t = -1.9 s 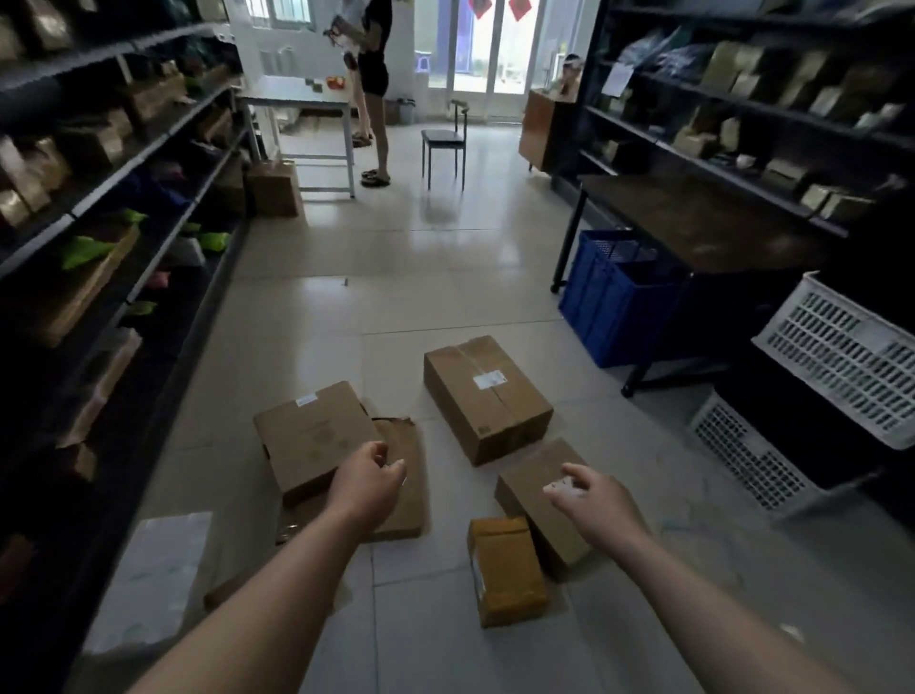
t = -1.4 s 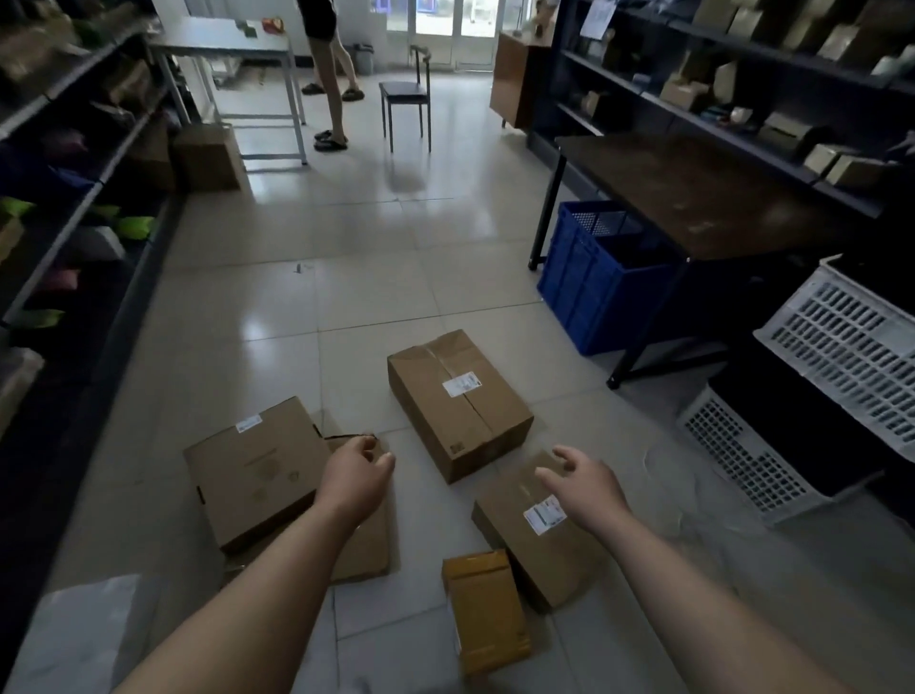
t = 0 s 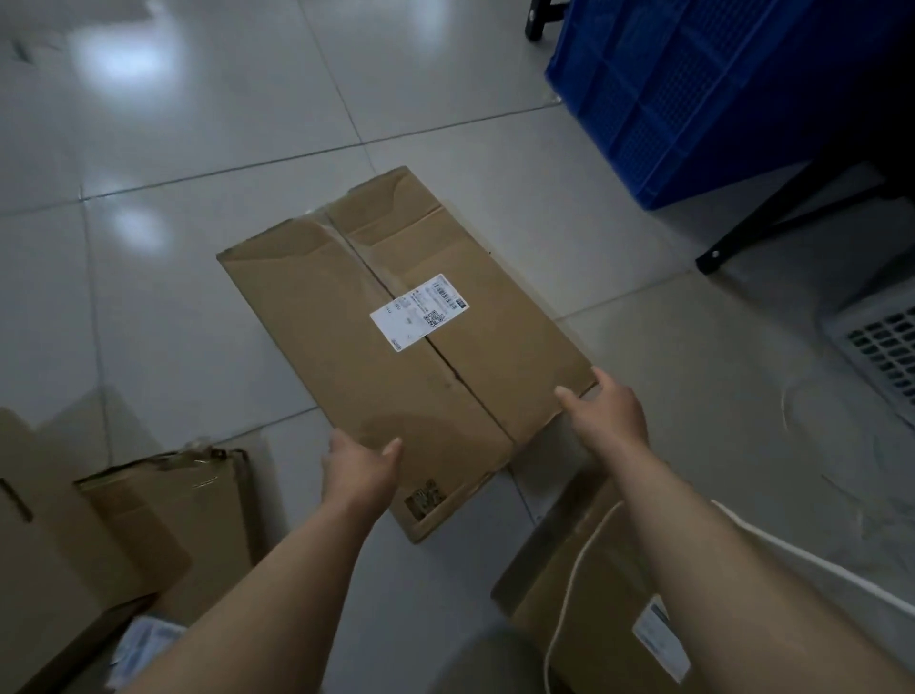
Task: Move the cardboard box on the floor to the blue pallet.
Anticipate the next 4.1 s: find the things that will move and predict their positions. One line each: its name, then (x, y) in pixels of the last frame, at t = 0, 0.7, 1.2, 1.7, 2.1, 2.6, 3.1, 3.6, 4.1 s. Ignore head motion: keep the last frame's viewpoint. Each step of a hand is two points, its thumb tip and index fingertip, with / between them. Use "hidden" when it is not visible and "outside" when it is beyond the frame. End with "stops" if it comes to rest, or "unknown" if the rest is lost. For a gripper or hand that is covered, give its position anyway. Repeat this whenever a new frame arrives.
large taped cardboard box: (410, 341) (381, 358) (371, 357) (332, 327) (60, 279) hidden hidden hidden hidden
left hand: (400, 435)/(351, 431) (346, 444)/(272, 448) (326, 458)/(256, 453) (252, 445)/(164, 438) outside unknown
right hand: (556, 386)/(593, 369) (492, 404)/(546, 396) (456, 409)/(494, 409) (431, 388)/(480, 391) (170, 359)/(324, 354) unknown

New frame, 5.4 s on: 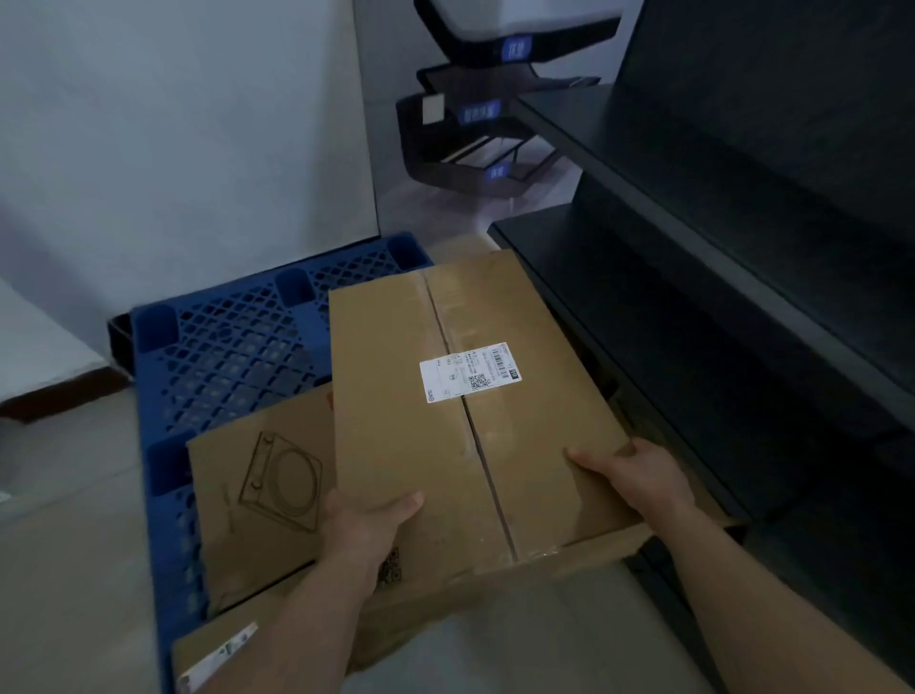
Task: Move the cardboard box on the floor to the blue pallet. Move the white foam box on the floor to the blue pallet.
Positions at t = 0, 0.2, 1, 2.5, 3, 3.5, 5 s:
large taped cardboard box: (466, 406) (479, 404) (509, 398) (499, 412) stops
left hand: (423, 494)/(351, 485) (449, 478)/(385, 479) (500, 451)/(441, 455) (504, 485)/(444, 477) (522, 425)/(496, 397) (710, 498)/(683, 440) unknown
right hand: (562, 447)/(604, 452) (567, 432)/(596, 430) (585, 417)/(601, 413) (583, 433)/(604, 412) (604, 413)/(623, 379) (856, 599)/outside unknown

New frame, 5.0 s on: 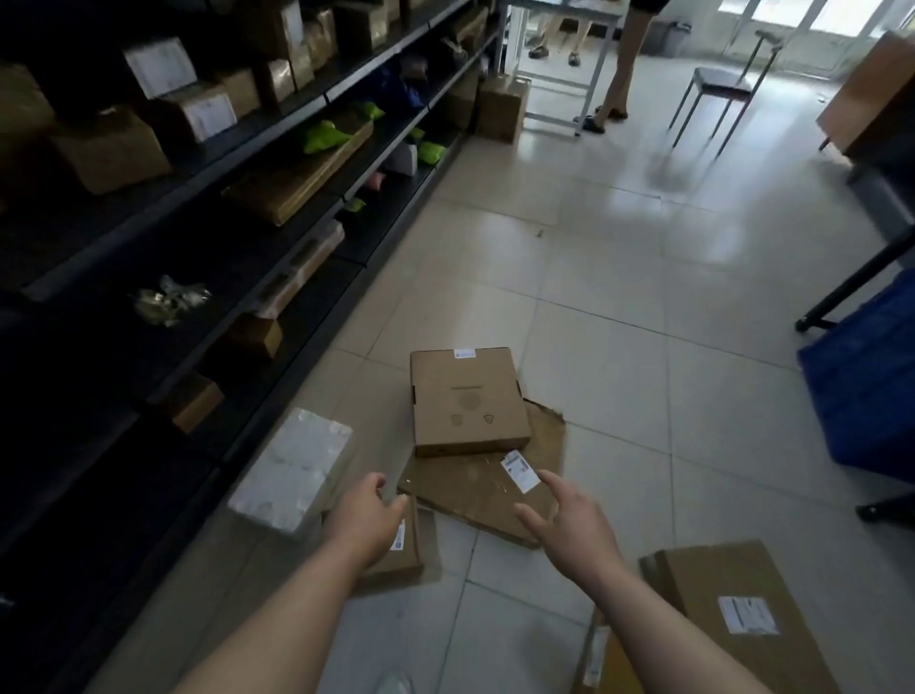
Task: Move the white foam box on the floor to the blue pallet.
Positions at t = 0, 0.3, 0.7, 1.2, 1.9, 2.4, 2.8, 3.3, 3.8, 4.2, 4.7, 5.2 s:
white foam box: (292, 469) (292, 469) (292, 469) (292, 469) (293, 468) (269, 475) (178, 513) outside hidden hidden hidden hidden
left hand: (404, 492)/(381, 473) (428, 434)/(410, 423) (413, 443)/(396, 442) (318, 474)/(300, 482) (288, 507)/(277, 531) (247, 525)/(233, 549) (131, 600)/(125, 643) outside unknown
right hand: (516, 501)/(538, 465) (525, 446)/(545, 427) (498, 433)/(511, 419) (388, 439)/(397, 425) (330, 448)/(342, 432) (298, 443)/(308, 421) (201, 459)/(209, 431) outside unknown

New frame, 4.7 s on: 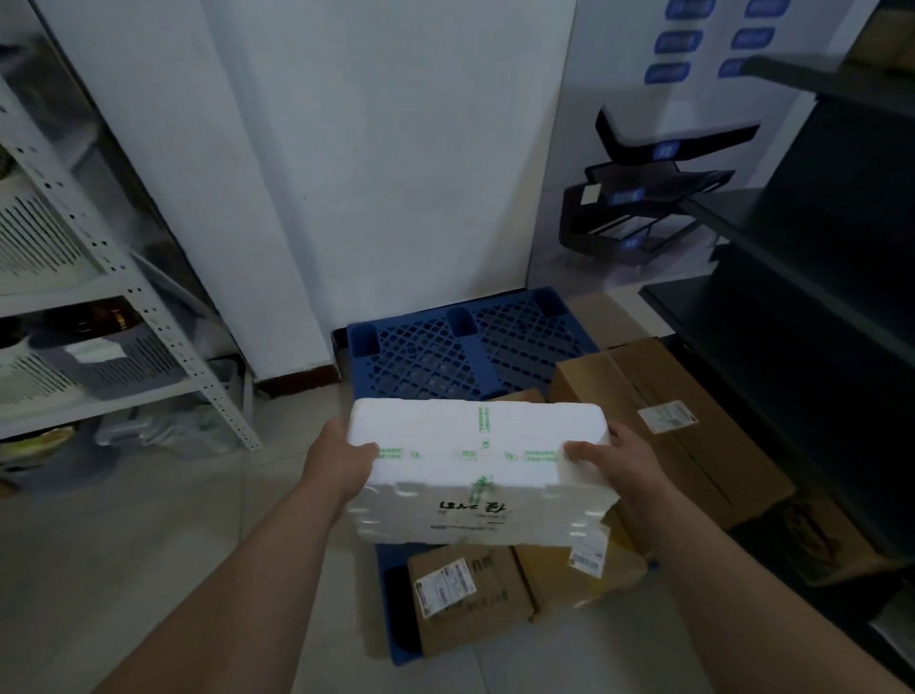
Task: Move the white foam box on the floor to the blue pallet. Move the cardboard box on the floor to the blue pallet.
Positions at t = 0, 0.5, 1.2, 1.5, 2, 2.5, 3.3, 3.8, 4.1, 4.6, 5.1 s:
white foam box: (482, 469) (403, 367) (476, 371) (492, 377) (521, 406) (534, 419) (534, 406) (534, 406) (534, 406) hidden hidden
left hand: (374, 443)/(342, 422) (348, 327)/(345, 324) (457, 329)/(448, 336) (489, 339)/(483, 346) (508, 378)/(520, 368) (515, 394)/(523, 382) (528, 391)/(533, 380) (575, 405)/(593, 406) (558, 532)/(589, 537) outside unknown
right hand: (564, 449)/(587, 431) (468, 393)/(509, 398) (517, 406)/(552, 420) (536, 405)/(554, 437) (559, 444)/(580, 464) (563, 466)/(583, 471) (569, 454)/(588, 472) (587, 532)/(619, 571) outside unknown

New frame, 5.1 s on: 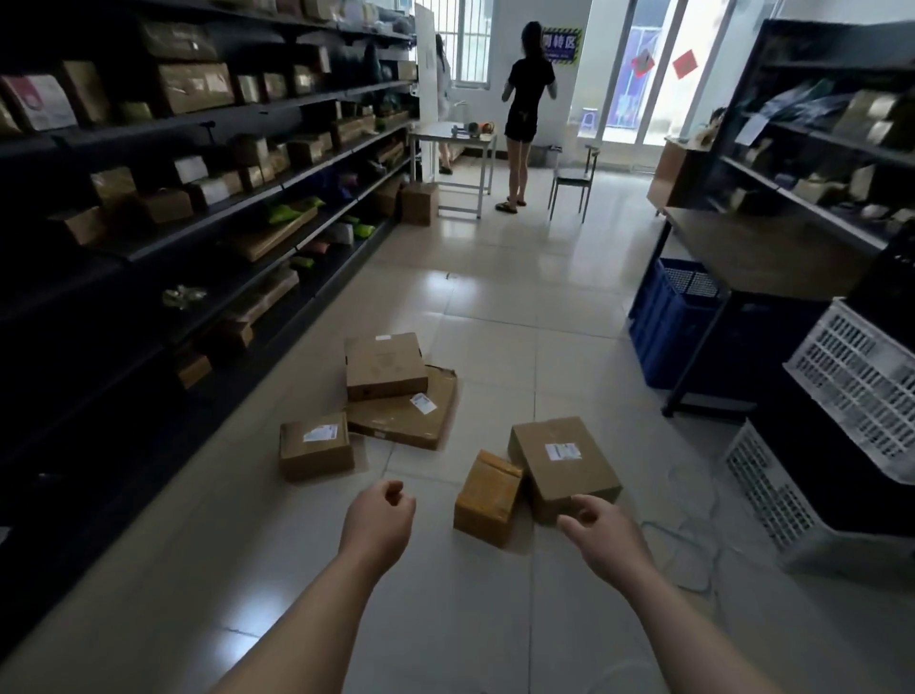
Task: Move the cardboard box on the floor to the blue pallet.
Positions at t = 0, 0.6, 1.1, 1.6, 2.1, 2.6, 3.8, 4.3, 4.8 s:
flat cardboard box with shipping label: (563, 462) (563, 462) (563, 462) (563, 462) (563, 464) (556, 456) (404, 343) (246, 481) outside
left hand: (409, 494)/(398, 477) (464, 363)/(457, 362) (524, 340)/(516, 342) (545, 379)/(537, 378) (542, 429)/(527, 418) (533, 426)/(518, 413) (370, 360)/(333, 378) (203, 562)/(138, 639) outside
right hand: (558, 514)/(571, 496) (550, 395)/(563, 394) (601, 370)/(611, 375) (599, 422)/(609, 434) (572, 468)/(590, 493) (569, 460)/(592, 480) (424, 317)/(444, 309) (271, 428)/(286, 396) outside/(85, 641)

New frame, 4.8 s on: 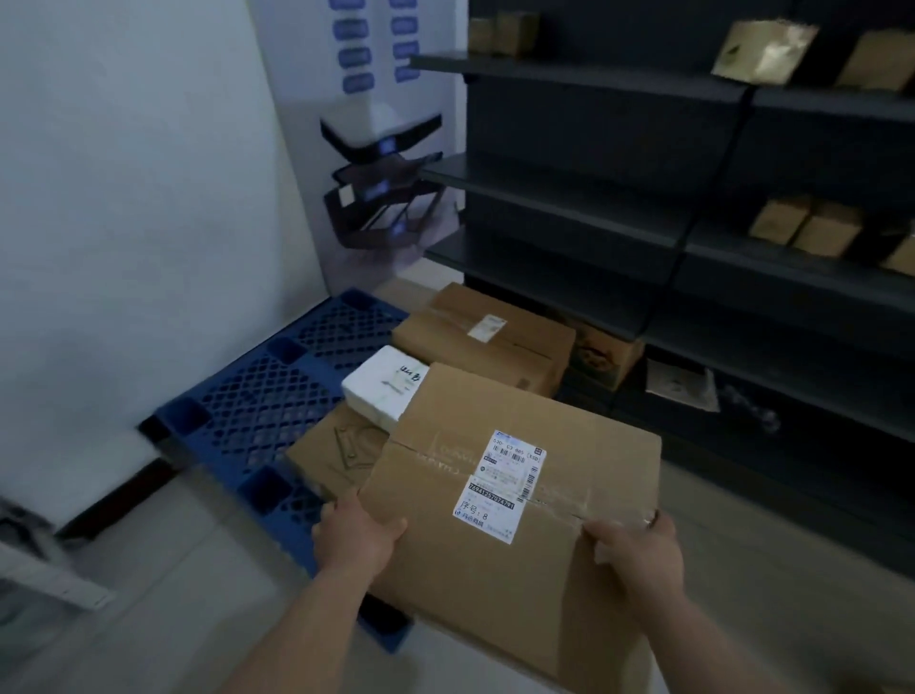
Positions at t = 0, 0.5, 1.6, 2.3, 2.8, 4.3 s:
flat cardboard box with shipping label: (512, 512) (410, 453) (309, 433) (325, 440) (330, 440) (254, 341)
left hand: (404, 513)/(357, 490) (320, 474)/(283, 471) (252, 435)/(235, 426) (278, 441)/(269, 432) (284, 444)/(272, 435) (377, 330)/(392, 312)
right hand: (593, 530)/(641, 518) (474, 455)/(507, 439) (352, 451)/(386, 448) (361, 465)/(393, 466) (368, 465)/(401, 465) (428, 408)/(486, 409)

